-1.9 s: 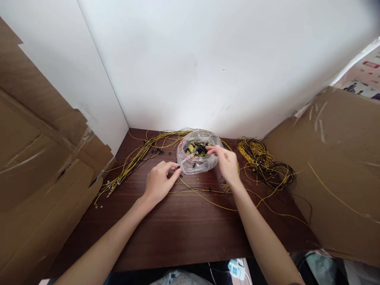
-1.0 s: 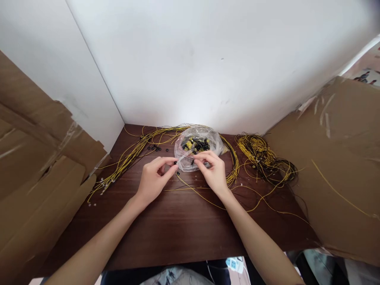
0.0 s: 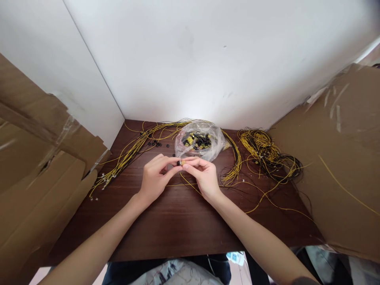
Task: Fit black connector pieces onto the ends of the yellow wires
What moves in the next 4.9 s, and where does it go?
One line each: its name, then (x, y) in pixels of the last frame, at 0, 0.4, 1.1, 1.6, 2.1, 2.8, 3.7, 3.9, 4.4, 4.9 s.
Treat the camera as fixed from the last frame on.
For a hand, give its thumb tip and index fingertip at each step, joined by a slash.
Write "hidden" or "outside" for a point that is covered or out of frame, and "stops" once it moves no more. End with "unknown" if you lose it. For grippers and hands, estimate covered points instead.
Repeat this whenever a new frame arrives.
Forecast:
yellow and black wire strand: (202, 195) (203, 199) (209, 205) (209, 201) (216, 205) (220, 207) stops
left hand: (181, 168)/(181, 162) (182, 170)/(185, 162) (181, 168)/(185, 168) (178, 165)/(181, 162) (177, 162)/(178, 157) (177, 162)/(178, 157) (179, 164)/(180, 159) stops
right hand: (185, 167)/(186, 165) (185, 166)/(186, 166) (185, 168)/(183, 169) (183, 168)/(179, 166) (207, 156)/(210, 152) (204, 154)/(198, 152) (203, 150)/(200, 146) (204, 151)/(200, 146) (200, 153)/(197, 148) (201, 154)/(193, 149)

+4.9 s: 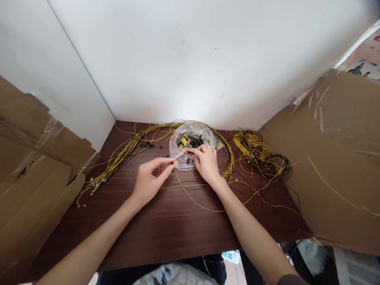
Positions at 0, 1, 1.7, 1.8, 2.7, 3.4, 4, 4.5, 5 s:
yellow and black wire strand: (213, 211) (213, 209) (210, 208) (210, 207) (207, 210) (211, 206) (210, 205) (208, 213) (210, 219)
right hand: (194, 155)/(187, 150) (196, 153)/(195, 154) (182, 164)/(178, 162) (181, 165)/(177, 163) (179, 170)/(174, 169) (196, 156)/(204, 150) (195, 163)/(204, 160) (176, 165)/(172, 166) (178, 165)/(176, 173)

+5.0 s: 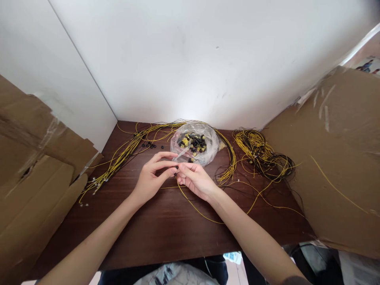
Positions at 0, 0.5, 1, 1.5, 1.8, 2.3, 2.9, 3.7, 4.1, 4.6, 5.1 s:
left hand: (176, 169)/(181, 167) (151, 150)/(138, 132) (151, 163)/(144, 145) (145, 153)/(148, 137) (147, 157)/(150, 157) (170, 168)/(178, 163) (151, 165)/(154, 156) (174, 166)/(177, 167) (176, 170)/(176, 165) (175, 174)/(173, 173) (172, 171)/(169, 166)
right hand: (179, 166)/(177, 173) (182, 162)/(176, 163) (183, 160)/(176, 163) (183, 161)/(176, 163) (181, 163)/(174, 165) (174, 172)/(174, 165) (175, 170)/(175, 165) (174, 173)/(176, 165) (173, 175)/(175, 169) (172, 177)/(171, 171) (179, 168)/(175, 165)

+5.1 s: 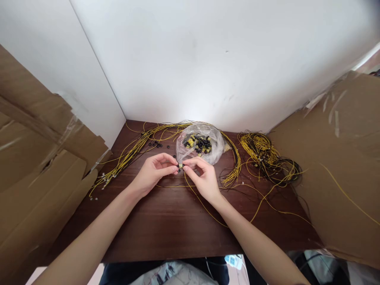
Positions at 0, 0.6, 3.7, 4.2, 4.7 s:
black connector piece: (179, 167) (180, 167) (153, 178) (151, 173) (153, 169)
left hand: (179, 169)/(175, 165) (181, 171)/(181, 166) (149, 182)/(157, 177) (150, 176)/(156, 176) (153, 171)/(158, 171)

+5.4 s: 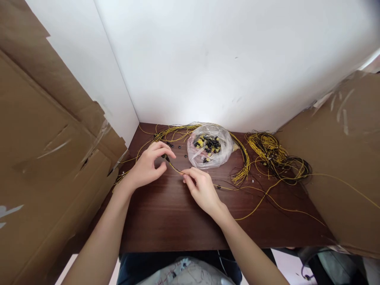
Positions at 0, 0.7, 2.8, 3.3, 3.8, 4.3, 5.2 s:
yellow and black wire strand: (237, 219) (246, 187) (210, 155) (211, 191) (218, 215) (214, 210) (215, 210)
left hand: (166, 162)/(176, 160) (174, 156)/(174, 161) (106, 130)/(103, 138) (159, 142)/(162, 145) (187, 167)/(194, 155) (189, 169)/(192, 172) (189, 169)/(191, 172)
right hand: (186, 176)/(178, 176) (201, 167)/(195, 166) (313, 165)/(314, 166) (285, 158)/(283, 161) (197, 170)/(202, 184) (224, 162)/(222, 161) (208, 169)/(204, 162)

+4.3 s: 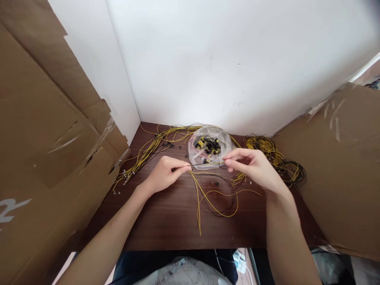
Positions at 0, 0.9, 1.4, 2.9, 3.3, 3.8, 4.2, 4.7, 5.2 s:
yellow and black wire strand: (215, 209) (216, 209) (215, 207) (212, 207) (212, 203) (211, 203) (211, 202) (209, 204) (208, 206)
left hand: (191, 168)/(193, 172) (191, 169)/(192, 172) (187, 167)/(189, 169) (187, 170)/(186, 174) (185, 167)/(186, 168) (183, 167)/(185, 168) (182, 167)/(183, 170) (184, 171)/(183, 176) (185, 173)/(186, 177)
right hand: (225, 162)/(223, 162) (209, 169)/(205, 163) (227, 163)/(223, 164) (210, 162)/(216, 159) (219, 163)/(221, 161) (233, 173)/(232, 177) (230, 182)/(230, 184) (217, 186)/(215, 182) (210, 182)/(207, 182)

